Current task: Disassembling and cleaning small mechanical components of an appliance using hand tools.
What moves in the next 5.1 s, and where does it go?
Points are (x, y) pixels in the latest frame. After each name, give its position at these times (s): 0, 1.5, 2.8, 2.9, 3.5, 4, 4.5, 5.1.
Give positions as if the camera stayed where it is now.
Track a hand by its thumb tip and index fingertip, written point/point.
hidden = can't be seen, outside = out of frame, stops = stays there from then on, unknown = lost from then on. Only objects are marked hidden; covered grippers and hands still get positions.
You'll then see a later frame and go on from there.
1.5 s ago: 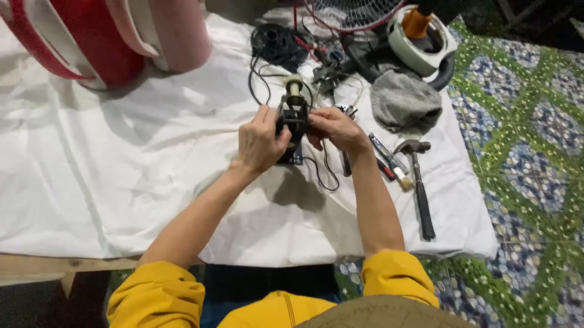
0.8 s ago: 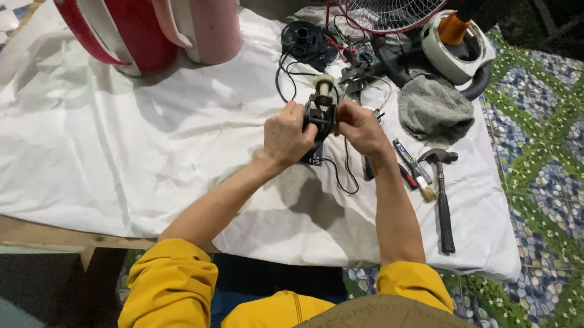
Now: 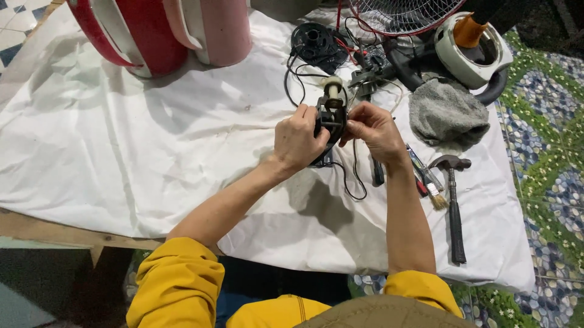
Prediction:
right hand: (346, 121)/(349, 117) (349, 117)/(347, 137) (349, 123)/(349, 118) stops

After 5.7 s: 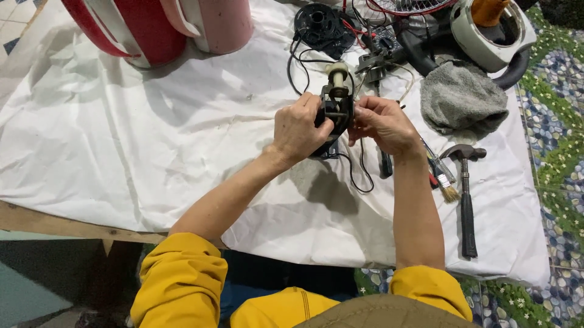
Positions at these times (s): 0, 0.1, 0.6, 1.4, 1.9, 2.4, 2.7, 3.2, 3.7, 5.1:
small metal nut: hidden hidden (354, 117) (336, 170) (326, 197) stops
left hand: (325, 118)/(318, 113) (325, 116)/(318, 113) (326, 118)/(318, 113) (328, 127)/(319, 118) (330, 126)/(323, 123) (326, 128)/(322, 124) stops
right hand: (356, 109)/(355, 112) (354, 114)/(356, 110) (354, 117)/(357, 113) (335, 173)/(327, 169) (355, 131)/(348, 122) (353, 132)/(351, 127) (352, 127)/(352, 124) (354, 132)/(352, 123) (353, 129)/(349, 126) (357, 128)/(353, 125)

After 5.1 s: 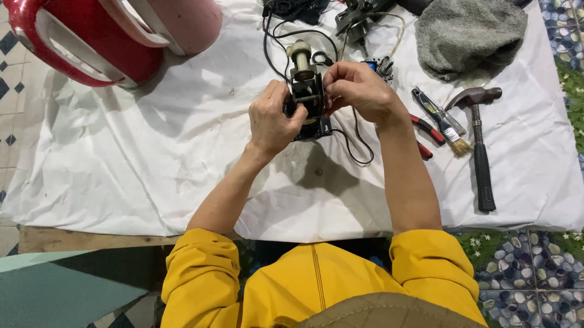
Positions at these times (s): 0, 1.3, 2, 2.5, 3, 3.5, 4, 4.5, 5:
small metal ring washer: hidden hidden hidden (329, 95) (327, 133) (325, 163) stops
right hand: (333, 90)/(327, 88) (332, 98)/(321, 90) (329, 97)/(323, 90) (336, 94)/(336, 87) (326, 163)/(323, 159) (355, 96)/(350, 91) (340, 86)/(340, 85) (332, 89)/(333, 79) (328, 89)/(333, 80)

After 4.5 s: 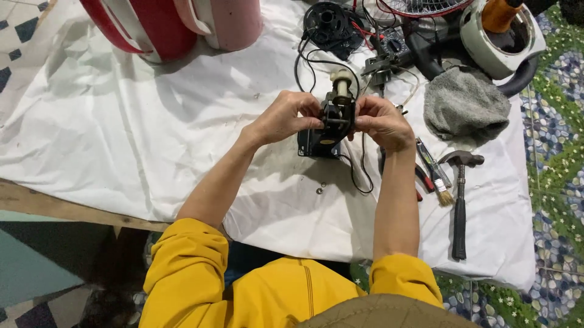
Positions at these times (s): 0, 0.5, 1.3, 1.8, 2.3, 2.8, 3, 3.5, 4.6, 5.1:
long metal bolt: (337, 120) (338, 119) (337, 119) (337, 121) (334, 120) (332, 116) (330, 116) (325, 114) (321, 113) (302, 111)
left hand: (320, 126)/(321, 117) (322, 124)/(323, 117) (320, 121)/(322, 116) (319, 124)/(320, 118) (318, 126)/(320, 119) (320, 119)/(321, 119) (320, 117)/(319, 118) (314, 117)/(315, 113) (307, 118)/(306, 112) (291, 104)/(286, 113)
right hand: (352, 120)/(354, 112) (348, 119)/(353, 113) (354, 116)/(358, 112) (358, 117)/(359, 118) (355, 111)/(362, 105) (363, 110)/(364, 93) (350, 110)/(350, 90) stops

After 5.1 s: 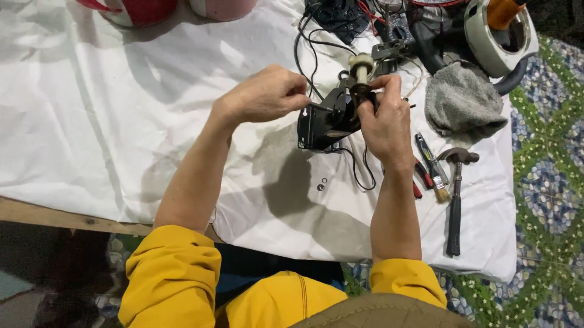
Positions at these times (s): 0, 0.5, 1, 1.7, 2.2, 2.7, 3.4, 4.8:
small paintbrush with grey handle: (433, 169) (433, 169) (433, 169) (422, 157) (428, 164) (371, 160) (332, 159) (340, 158)
long metal bolt: (318, 107) (324, 129) (310, 154) (307, 162) (306, 163) (309, 162) (301, 166) (301, 169)
left hand: (306, 97)/(297, 106) (309, 121)/(299, 121) (302, 154)/(294, 157) (305, 162)/(297, 160) (303, 165)/(295, 159) (301, 166)/(297, 159) (298, 170)/(294, 164) (295, 170)/(296, 163)
right hand: (367, 107)/(372, 87) (424, 98)/(431, 91) (435, 147)/(438, 145) (415, 161)/(420, 156) (426, 156)/(429, 160) (370, 147)/(371, 143) (321, 162)/(320, 161) (327, 162)/(323, 162)

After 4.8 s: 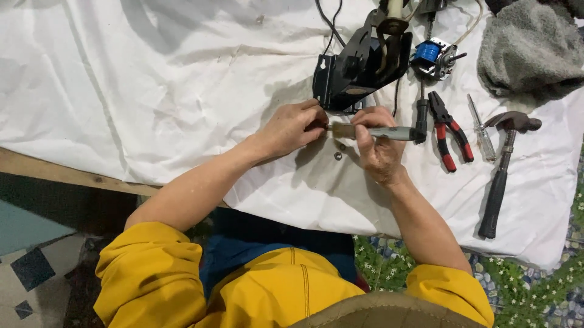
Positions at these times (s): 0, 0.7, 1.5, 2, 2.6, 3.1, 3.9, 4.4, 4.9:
small paintbrush with grey handle: (376, 133) (378, 129) (375, 130) (381, 130) (381, 126) (383, 127) (376, 125) (383, 123) (387, 123)
long metal bolt: (329, 128) (332, 126) (333, 120) (333, 122) (332, 122) (333, 120) (334, 115) (333, 117) (333, 124)
right hand: (360, 125)/(355, 124) (361, 121)/(359, 122) (358, 124)/(353, 122) (364, 121)/(360, 120) (361, 117)/(358, 116) (364, 118)/(362, 118) (356, 116)/(357, 117) (364, 115)/(360, 114) (369, 112)/(367, 115)

